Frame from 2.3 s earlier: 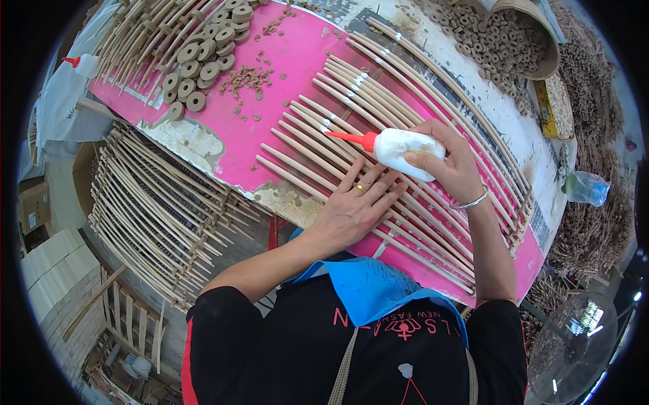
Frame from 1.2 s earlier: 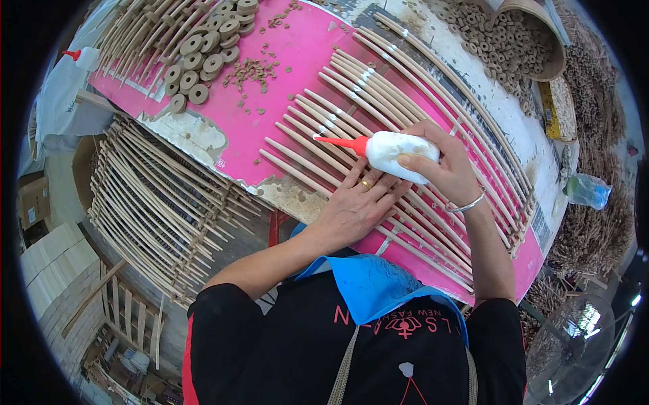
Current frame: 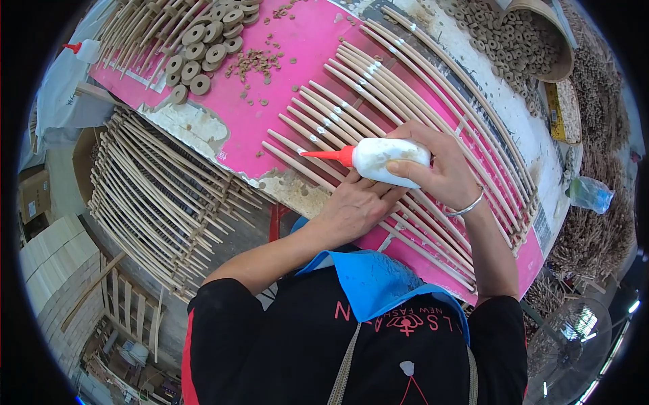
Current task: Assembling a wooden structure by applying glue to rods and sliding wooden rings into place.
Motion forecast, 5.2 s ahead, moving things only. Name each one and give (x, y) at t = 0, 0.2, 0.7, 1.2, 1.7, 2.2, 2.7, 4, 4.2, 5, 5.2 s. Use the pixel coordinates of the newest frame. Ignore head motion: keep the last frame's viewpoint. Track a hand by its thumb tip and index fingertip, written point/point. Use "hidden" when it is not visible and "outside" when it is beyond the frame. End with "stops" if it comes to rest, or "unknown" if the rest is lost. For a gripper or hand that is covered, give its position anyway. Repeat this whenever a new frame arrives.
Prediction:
white glue bottle with red nozzle: (385, 160) (387, 163) (407, 167) (546, 236) (530, 224) (541, 235) (550, 233) stops
long wooden rod: (473, 84) (473, 84) (473, 84) (473, 84) (473, 84) (473, 84) (473, 84) (468, 96) (463, 95) (470, 82) (471, 83)
brown wooden ring: hidden hidden hidden hidden hidden hidden hidden outside outside outside (393, 2)
left hand: (394, 208)/(403, 186) (391, 207)/(400, 187) (387, 207)/(396, 188) (373, 189)/(392, 164) (368, 191)/(388, 164) (387, 165)/(410, 137) outside outside outside outside outside
right hand: (392, 168)/(391, 145) (393, 171)/(391, 147) (392, 175)/(390, 146) (528, 231)/(532, 217) (525, 219)/(534, 223) (527, 234)/(532, 228) (507, 197)/(506, 189) (494, 138)/(496, 129) (491, 136)/(492, 129) (498, 129)/(497, 125) (498, 128)/(498, 124)

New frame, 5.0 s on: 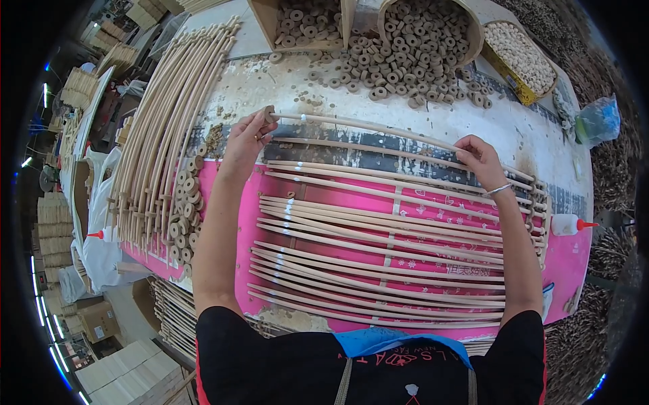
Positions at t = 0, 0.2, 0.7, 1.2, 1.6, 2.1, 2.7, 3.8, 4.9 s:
long wooden rod: (401, 133) (402, 133) (403, 132) (401, 136) (400, 153) (402, 158) (394, 158) (402, 160) (416, 106)
brown wooden ring: (270, 114) (287, 114) (303, 115) (291, 120) (277, 138) (293, 140) (289, 149) (304, 145) (330, 90)
left hand: (263, 114)/(271, 107) (281, 113)/(271, 100) (306, 114)/(277, 91) (291, 120)/(280, 99) (277, 149)/(283, 126) (290, 153)/(297, 133) (291, 158)/(296, 138) (303, 158)/(307, 136) (250, 123)/(248, 108)
right hand: (457, 154)/(456, 149) (457, 154)/(456, 148) (456, 149)/(456, 147) (458, 151)/(458, 148) (447, 165)/(448, 161) (444, 173)/(447, 168) (442, 172)/(444, 166) (454, 173)/(455, 168) (436, 161)/(440, 152)

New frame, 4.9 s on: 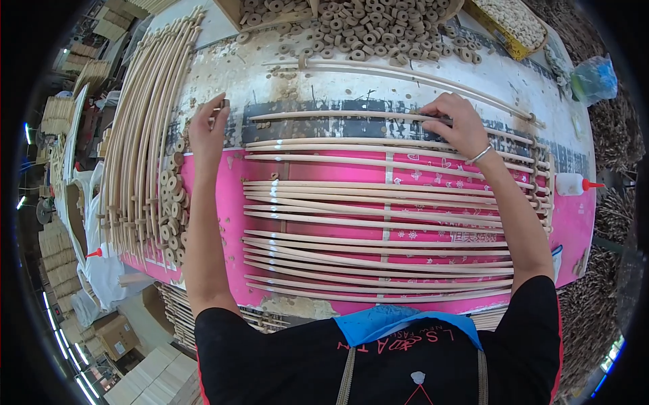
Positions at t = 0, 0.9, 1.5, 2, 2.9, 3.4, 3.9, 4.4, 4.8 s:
long wooden rod: (387, 114) (382, 111) (386, 111) (390, 115) (408, 118) (396, 121) (391, 121) (391, 119) (399, 82)
brown wooden ring: (222, 105) (253, 111) (270, 109) (273, 110) (261, 114) (281, 117) (285, 120) (286, 119) (301, 75)
left hand: (225, 109)/(220, 94) (245, 113)/(228, 99) (268, 108)/(229, 95) (268, 109)/(235, 91) (243, 119)/(242, 96) (274, 128)/(277, 107) (278, 130)/(280, 110) (282, 132)/(282, 105) (234, 107)/(219, 83)
right hand: (428, 122)/(430, 112) (434, 122)/(435, 114) (438, 122)/(440, 117) (437, 123)/(440, 118) (417, 124)/(419, 119) (427, 127)/(430, 123) (426, 123)/(426, 119) (431, 127)/(434, 119) (440, 96)/(440, 90)

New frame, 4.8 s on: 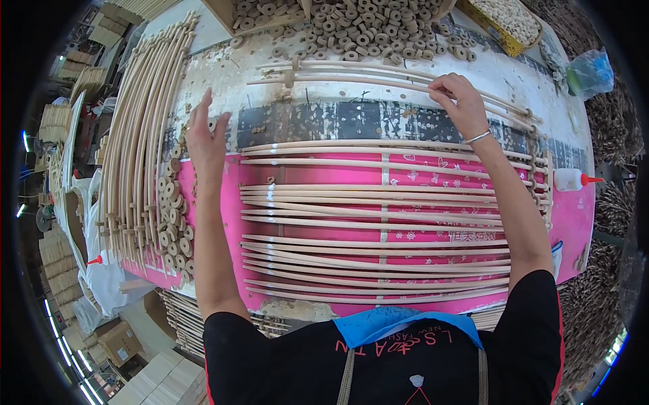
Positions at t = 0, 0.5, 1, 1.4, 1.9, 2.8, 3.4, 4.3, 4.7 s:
long wooden rod: (393, 69) (394, 68) (392, 65) (391, 60) (392, 81) (397, 83) stops
long wooden rod: (385, 143) (385, 143) (385, 143) (385, 143) (385, 143) (385, 143) (383, 142) (377, 122) (377, 123)
brown wooden ring: (296, 64) (294, 63) (294, 58) (281, 54) (277, 80) (294, 77) stops
brown wooden ring: (289, 79) (288, 93) stops
brown wooden ring: (209, 127) (209, 127) (209, 127) hidden hidden hidden (210, 127) (229, 124) (246, 122)
left hand: (227, 113)/(211, 90) (243, 105)/(232, 80) (267, 98)/(257, 75) (238, 110)/(226, 89) (234, 118)/(220, 97) (241, 121)/(231, 100) (214, 133)/(204, 114) (220, 130)/(225, 121) (238, 124)/(224, 111)
right hand: (433, 95)/(432, 88) (432, 79)/(433, 73) (430, 75)/(430, 72) (439, 71)/(437, 67) (434, 87)/(434, 81) (427, 103)/(429, 97) (431, 130)/(432, 123) (432, 131)/(432, 126) (428, 132)/(427, 124)

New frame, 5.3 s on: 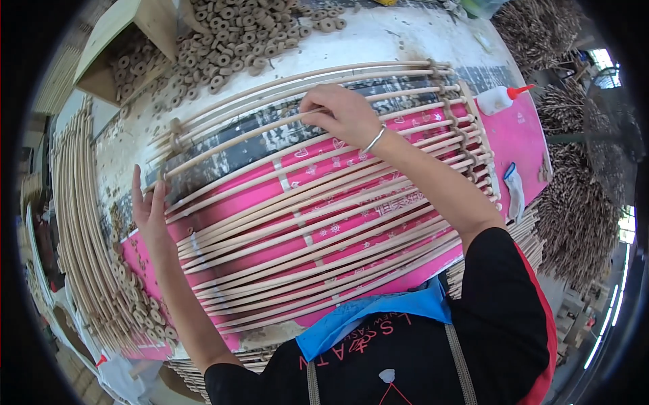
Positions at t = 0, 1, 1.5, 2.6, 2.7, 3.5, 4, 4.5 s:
long wooden rod: (281, 154) (281, 154) (281, 154) (280, 152) (279, 153) (272, 142) (270, 140) (267, 137)
brown wooden ring: (162, 180) (182, 175) (182, 175) (177, 159) stops
brown wooden ring: hidden hidden hidden (122, 223) (120, 225) (148, 187) (152, 186) (159, 180)
left hand: (160, 184)/(140, 168) (184, 185)/(176, 165) (184, 184)/(177, 164) (122, 234)/(113, 223) (120, 235)/(111, 224) (129, 199)/(137, 192) (131, 199)/(141, 192) (139, 192)/(138, 182)
right hand: (305, 120)/(309, 112) (315, 115)/(319, 111) (319, 122)/(322, 110) (335, 136)/(336, 127) (334, 137)/(335, 128) (335, 129)/(334, 121) stops

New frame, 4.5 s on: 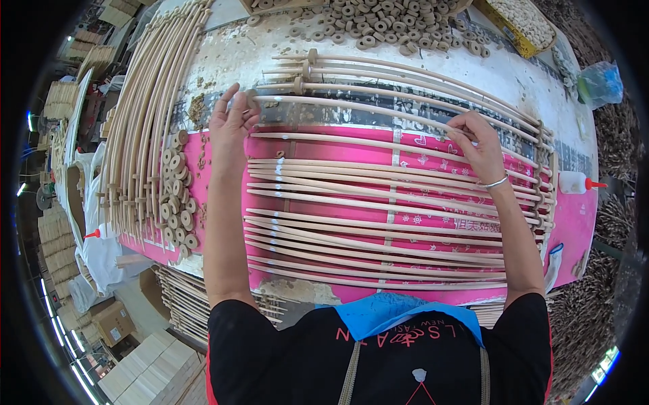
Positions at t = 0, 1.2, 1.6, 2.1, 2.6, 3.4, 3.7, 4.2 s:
brown wooden ring: (249, 99) (278, 100) (288, 102) (295, 99) stops
brown wooden ring: hidden hidden hidden hidden hidden hidden outside (215, 130)
left hand: (240, 94)/(240, 87) (279, 104)/(277, 81) (287, 112)/(288, 92) (290, 46)/(285, 21) (323, 10)/outside outside outside (213, 136)/(209, 133)
right hand: (451, 134)/(452, 127) (446, 122)/(448, 122) (443, 125)/(448, 121) (460, 127)/(463, 114) (484, 144)/(485, 133) (484, 144)/(482, 134) (485, 147)/(483, 137) (453, 149)/(453, 137)

